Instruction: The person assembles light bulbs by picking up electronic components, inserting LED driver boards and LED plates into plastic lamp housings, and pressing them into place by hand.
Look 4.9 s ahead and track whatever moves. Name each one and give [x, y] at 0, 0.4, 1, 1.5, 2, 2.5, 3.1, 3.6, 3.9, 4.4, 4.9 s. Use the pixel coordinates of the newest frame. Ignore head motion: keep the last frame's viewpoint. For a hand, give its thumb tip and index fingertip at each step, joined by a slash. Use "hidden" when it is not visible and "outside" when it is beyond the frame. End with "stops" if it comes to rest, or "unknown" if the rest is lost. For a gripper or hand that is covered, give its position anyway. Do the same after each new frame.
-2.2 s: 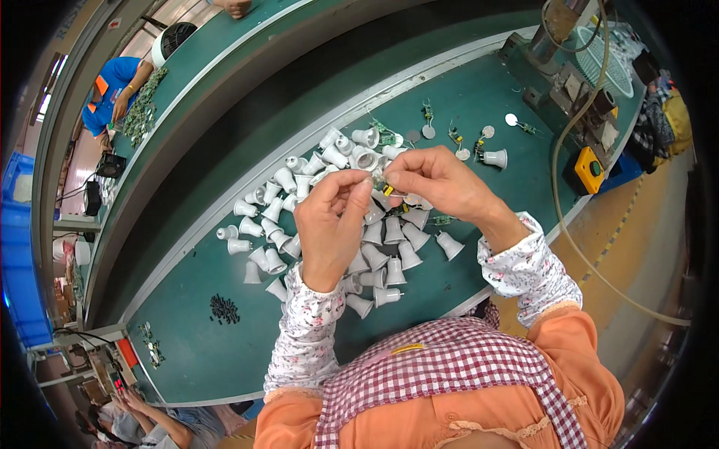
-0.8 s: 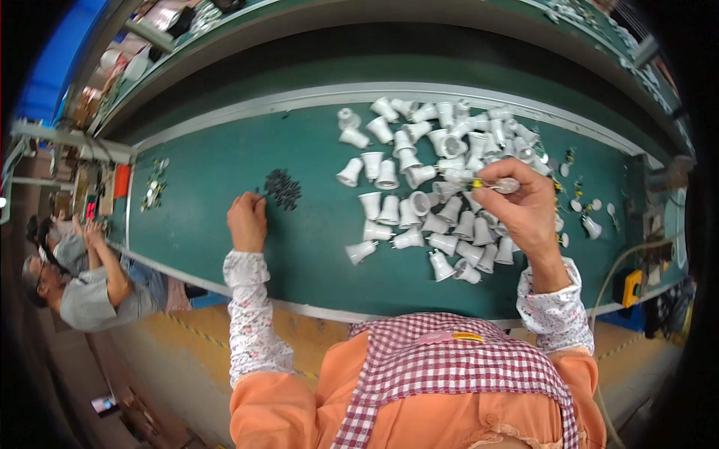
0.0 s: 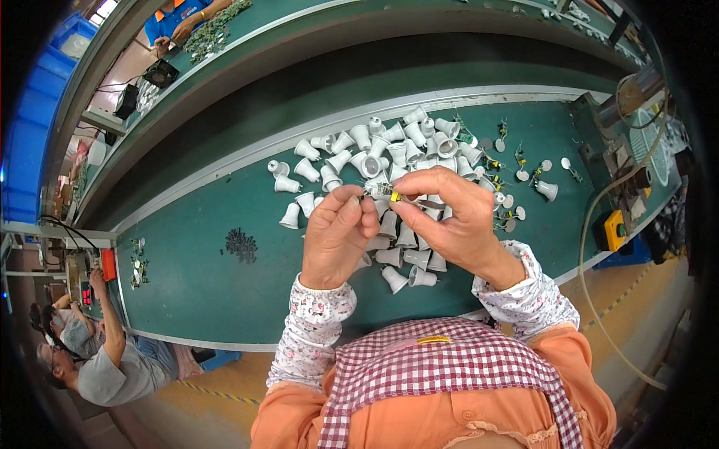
LED driver board with wired round LED plate: [385, 193] [381, 197] [379, 192] [380, 195] [389, 189] [388, 201] [383, 195] [396, 196] [402, 195] [404, 191] [407, 179]
left hand: [348, 204]/[359, 190] [352, 205]/[364, 195] [358, 203]/[374, 203] [357, 198]/[375, 210] [381, 206]/[353, 174] [377, 217]/[379, 192] [373, 206]/[365, 181] [387, 204]/[388, 192] [390, 203]/[390, 200] [396, 210]/[399, 184] [383, 191]/[383, 179]
right hand: [402, 205]/[403, 186] [397, 212]/[399, 197] [397, 212]/[398, 198] [397, 213]/[397, 200] [407, 198]/[402, 182] [408, 205]/[401, 197] [418, 194]/[409, 183] [421, 190]/[412, 184] [420, 192]/[407, 187] [435, 175]/[407, 170] [422, 173]/[412, 173]

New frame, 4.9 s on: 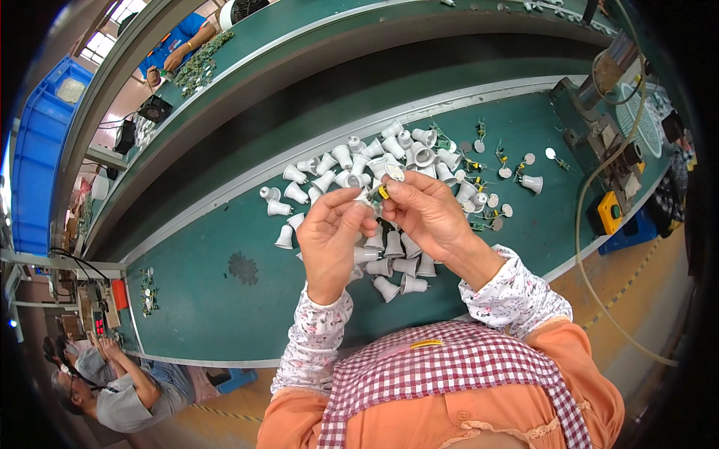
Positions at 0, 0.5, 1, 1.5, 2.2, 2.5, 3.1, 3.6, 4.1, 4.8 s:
LED driver board with wired round LED plate: [381, 192] [399, 179] [398, 191] [395, 175] [379, 195] [395, 178] [390, 213] [436, 161] [437, 137] [388, 183]
white plastic lamp housing: [307, 165] [307, 165] [307, 165] [307, 165] [307, 165] [307, 165] [307, 165] [295, 174] [326, 163] [377, 202]
left hand: [359, 206]/[359, 194] [350, 200]/[351, 196] [371, 214]/[358, 192] [366, 205]/[358, 199] [354, 209]/[355, 209] [329, 212]/[336, 213] [364, 228]/[362, 223] [296, 180]/[294, 160] [332, 177]/[318, 157] [387, 200]/[366, 178]
right hand: [393, 184]/[384, 186] [409, 173]/[406, 178] [403, 187]/[400, 184] [406, 168]/[405, 178] [390, 190]/[390, 190] [403, 175]/[401, 171] [399, 209]/[398, 203] [445, 160]/[446, 158] [445, 136]/[442, 131] [401, 188]/[407, 177]

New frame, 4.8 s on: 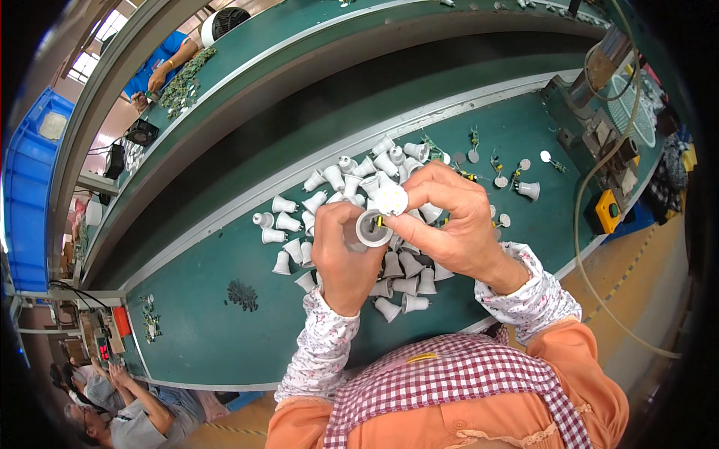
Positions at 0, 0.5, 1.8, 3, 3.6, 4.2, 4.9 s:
right hand: [396, 220]/[401, 208] [395, 221]/[401, 212] [388, 227]/[397, 228] [387, 222]/[397, 214] [387, 229]/[396, 226] stops

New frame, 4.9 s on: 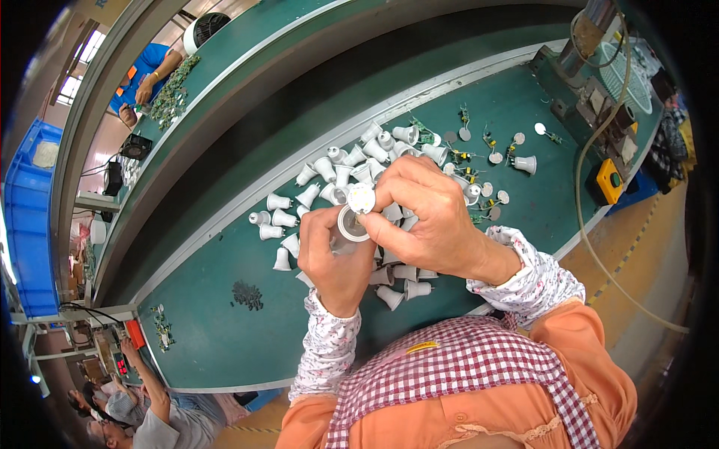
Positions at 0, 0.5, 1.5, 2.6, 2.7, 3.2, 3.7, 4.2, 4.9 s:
LED driver board with wired round LED plate: [359, 205] [360, 206] hidden [385, 173] [400, 155] [384, 185] stops
white plastic lamp housing: [355, 223] [358, 223] [381, 170] [341, 194] [324, 192] hidden hidden hidden hidden
left hand: [368, 222]/[344, 211] [368, 222]/[348, 212] [360, 205]/[318, 162] [352, 207]/[344, 188] [338, 205]/[329, 189] [372, 199]/[358, 183] [365, 206]/[364, 207] [359, 197]/[361, 197] [348, 195]/[355, 194]
right hand: [375, 214]/[382, 208] [376, 215]/[386, 210] [390, 163]/[378, 173] [394, 180]/[393, 169] [405, 165]/[403, 156] [394, 179]/[398, 177] [390, 198]/[387, 177] [386, 202]/[384, 180] [388, 193]/[384, 175]

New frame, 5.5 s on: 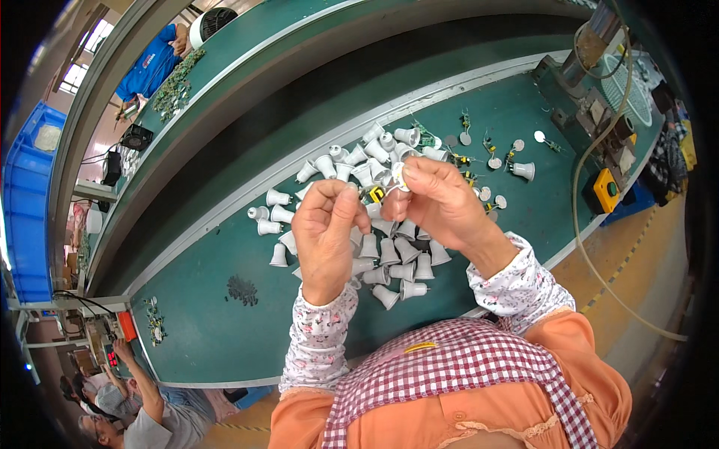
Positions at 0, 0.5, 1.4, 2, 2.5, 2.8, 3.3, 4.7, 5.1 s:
LED driver board with wired round LED plate: [377, 193] [385, 182] [405, 168] [415, 166] [423, 169] [414, 184] [384, 198] [376, 196] [392, 190]
left hand: [345, 190]/[350, 192] [354, 184]/[356, 187] [380, 196]/[365, 172] [373, 206]/[361, 181] [368, 214]/[367, 195] [372, 209]/[358, 186] [381, 211]/[357, 197] [379, 214]/[360, 202] [376, 213]/[366, 199]
right hand: [405, 180]/[394, 187] [398, 172]/[383, 169] [415, 156]/[408, 164] [422, 156]/[417, 160] [429, 164]/[426, 163] [419, 184]/[423, 178] [394, 200]/[409, 192] [385, 205]/[400, 201] [387, 206]/[396, 184]

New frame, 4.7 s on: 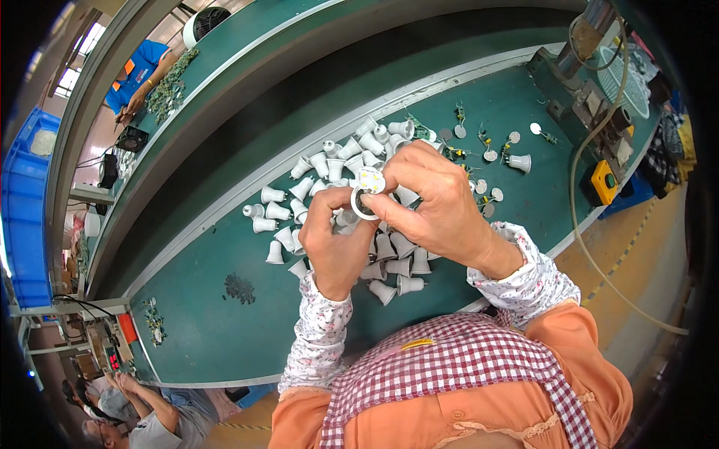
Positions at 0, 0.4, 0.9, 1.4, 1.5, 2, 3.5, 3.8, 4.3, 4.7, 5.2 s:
LED driver board with wired round LED plate: [367, 190] [384, 184] [393, 148] [364, 184] [363, 185] [365, 187] [365, 179] [372, 173] [371, 174] [368, 173] [372, 181]
white plastic lamp housing: [365, 203] [372, 200] [377, 170] [362, 191] [359, 192] [367, 188] [367, 184] [372, 177] [371, 178] [368, 176] [371, 184]
left hand: [373, 209]/[353, 197] [369, 207]/[358, 194] [364, 204]/[315, 171] [362, 192]/[359, 164] [361, 192]/[358, 166] [362, 191]/[366, 166] [367, 177]/[370, 157] [364, 174]/[369, 152] [364, 174]/[372, 150] [363, 170]/[376, 149] [382, 189]/[376, 164]
right hand: [377, 199]/[392, 195] [380, 200]/[388, 177] [385, 159]/[374, 145] [383, 170]/[377, 163] [381, 173]/[376, 164] [374, 186]/[377, 175] [382, 180]/[384, 170] [387, 170]/[389, 162] [382, 174]/[386, 164] [383, 174]/[383, 161] [389, 177]/[385, 167]

